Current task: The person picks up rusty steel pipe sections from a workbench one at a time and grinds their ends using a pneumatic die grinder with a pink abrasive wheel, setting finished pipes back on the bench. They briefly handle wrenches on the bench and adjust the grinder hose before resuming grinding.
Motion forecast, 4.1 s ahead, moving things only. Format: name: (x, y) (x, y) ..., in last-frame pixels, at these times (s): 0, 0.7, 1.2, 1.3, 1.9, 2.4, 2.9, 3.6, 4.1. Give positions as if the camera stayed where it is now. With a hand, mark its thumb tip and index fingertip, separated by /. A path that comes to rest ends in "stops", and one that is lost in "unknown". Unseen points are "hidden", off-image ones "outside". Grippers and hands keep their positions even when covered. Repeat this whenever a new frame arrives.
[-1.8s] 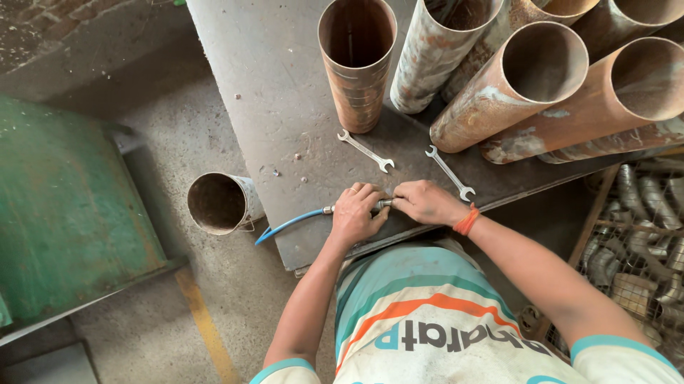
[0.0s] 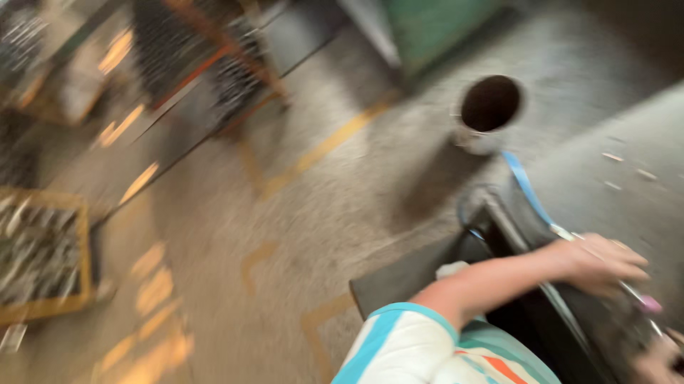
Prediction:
pneumatic die grinder with pink wheel and blue hose: (609, 273) (603, 272) (619, 271) (624, 272) (616, 280) (620, 282) (615, 277) (610, 280) (610, 281)
silver open-ended wrench: hidden (665, 321) (664, 286) (659, 272) (663, 263) (670, 264) (675, 263) (670, 262) (667, 263)
longer silver open-ended wrench: outside outside outside outside outside outside outside (673, 343) (646, 328)
left hand: (624, 305)/(654, 283) (609, 293)/(633, 283) (625, 286)/(673, 282) (631, 286)/(671, 282) (643, 282)/(648, 278) (638, 282)/(668, 262) (591, 278)/(651, 284) (592, 282)/(648, 286) (591, 281)/(646, 287)

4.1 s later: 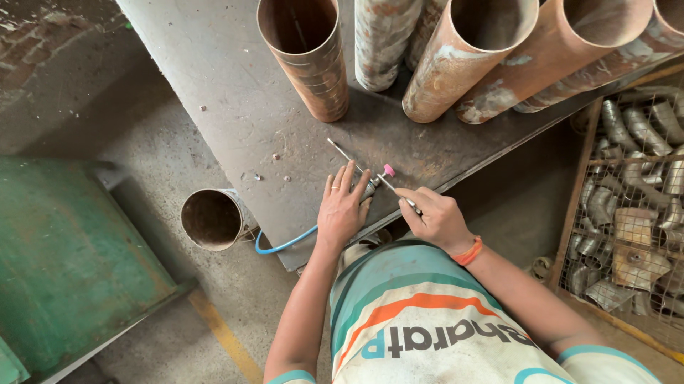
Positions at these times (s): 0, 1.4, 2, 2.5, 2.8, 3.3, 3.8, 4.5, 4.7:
pneumatic die grinder with pink wheel and blue hose: (367, 191) (356, 194) (357, 199) (355, 199) (354, 200) (351, 204) (351, 207) (350, 206) (346, 204)
silver open-ended wrench: (346, 156) (328, 139) (325, 133) hidden hidden hidden hidden hidden hidden
longer silver open-ended wrench: (400, 195) (351, 149) hidden hidden hidden hidden hidden hidden hidden
left hand: (369, 202)/(368, 171) (374, 198)/(367, 180) (377, 196)/(374, 184) (371, 192)/(369, 180) (370, 190)/(368, 178) (370, 194)/(371, 179) (374, 195)/(373, 180) (375, 194)/(374, 181) (369, 190)/(368, 177)
right hand: (404, 200)/(400, 191) (349, 159)/(341, 151) (337, 134)/(327, 125) (319, 130)/(320, 127) (320, 133)/(332, 138) stops

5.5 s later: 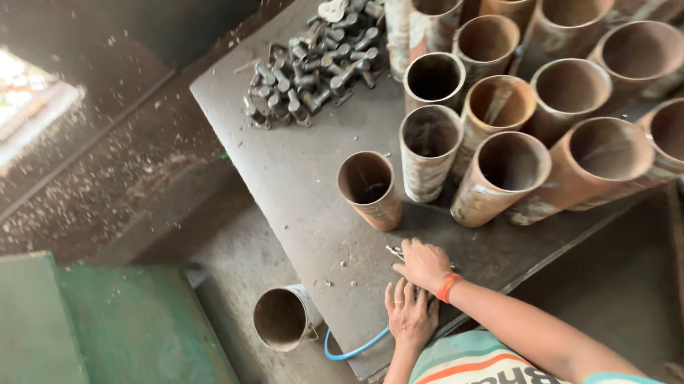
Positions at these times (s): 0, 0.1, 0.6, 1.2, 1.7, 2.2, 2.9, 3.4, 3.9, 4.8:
pneumatic die grinder with pink wheel and blue hose: (419, 295) (419, 297) (427, 293) (424, 272) hidden hidden (415, 295) (455, 341) outside outside
silver open-ended wrench: (397, 254) (390, 256) (417, 239) (557, 269) outside outside stops
longer silver open-ended wrench: (402, 252) (394, 253) (423, 238) (563, 270) outside outside stops
left hand: (435, 299)/(423, 285) (433, 299)/(421, 286) (433, 292)/(420, 279) (434, 266)/(422, 254) unknown
right hand: (393, 262)/(403, 253) (392, 259)/(402, 256) (434, 248)/(434, 245) (594, 278)/(590, 285) outside outside (564, 295)/(550, 287) (507, 352)/(487, 321) outside outside

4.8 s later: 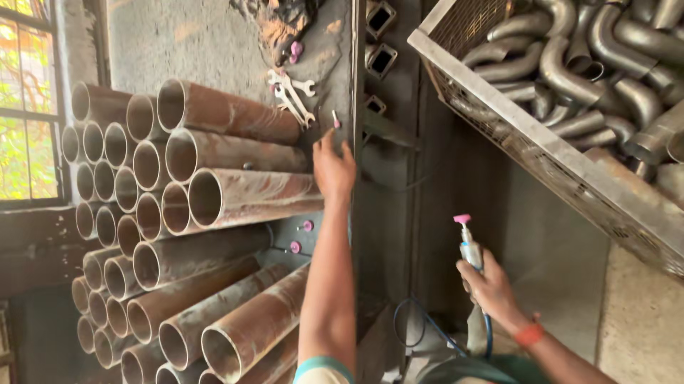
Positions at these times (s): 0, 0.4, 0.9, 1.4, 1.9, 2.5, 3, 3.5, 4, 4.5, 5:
pneumatic die grinder with pink wheel and blue hose: (470, 254) (492, 251) (469, 258) (442, 207) (447, 184) (435, 235) (403, 309) (382, 351) outside outside outside
worn pink grinding stone: (296, 49) (296, 49) (296, 49) (296, 49) (342, 149) (400, 275) (390, 381) outside outside outside outside
small pink grinding bit with metal shank: (336, 119) (337, 115) (325, 139) (319, 131) (319, 131) (319, 131) hidden hidden hidden hidden hidden
left hand: (343, 140)/(329, 125) (343, 112)/(335, 104) (323, 141)/(322, 133) (293, 82)/(290, 78) (298, 44)/(291, 39) (402, 266)/(394, 269) outside/(380, 378) outside outside outside outside
right hand: (458, 262)/(460, 257) (475, 254)/(479, 254) (450, 271)/(463, 261) (427, 220)/(434, 207) (430, 202)/(427, 192) (422, 249)/(432, 236) (398, 324)/(402, 309) (385, 369)/(382, 346) outside outside outside

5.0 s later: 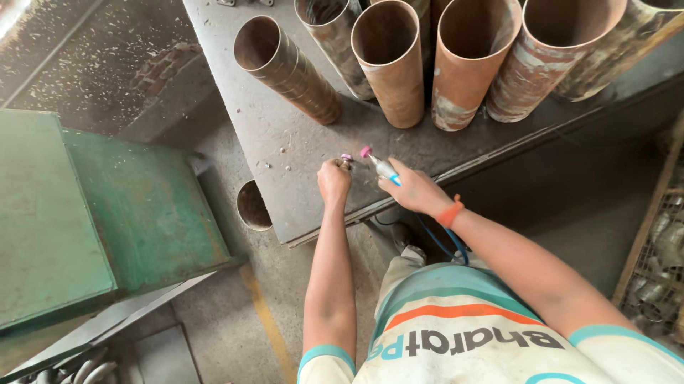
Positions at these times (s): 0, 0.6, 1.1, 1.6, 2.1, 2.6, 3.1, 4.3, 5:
pneumatic die grinder with pink wheel and blue hose: (387, 172) (370, 169) (372, 171) (371, 169) (376, 168) (378, 168) (371, 169) stops
right hand: (382, 183)/(392, 160) (370, 177)/(375, 155) (371, 177)/(374, 156) (370, 177)/(373, 156) (370, 181)/(385, 154) (371, 179)/(385, 166) (372, 179)/(375, 156) stops

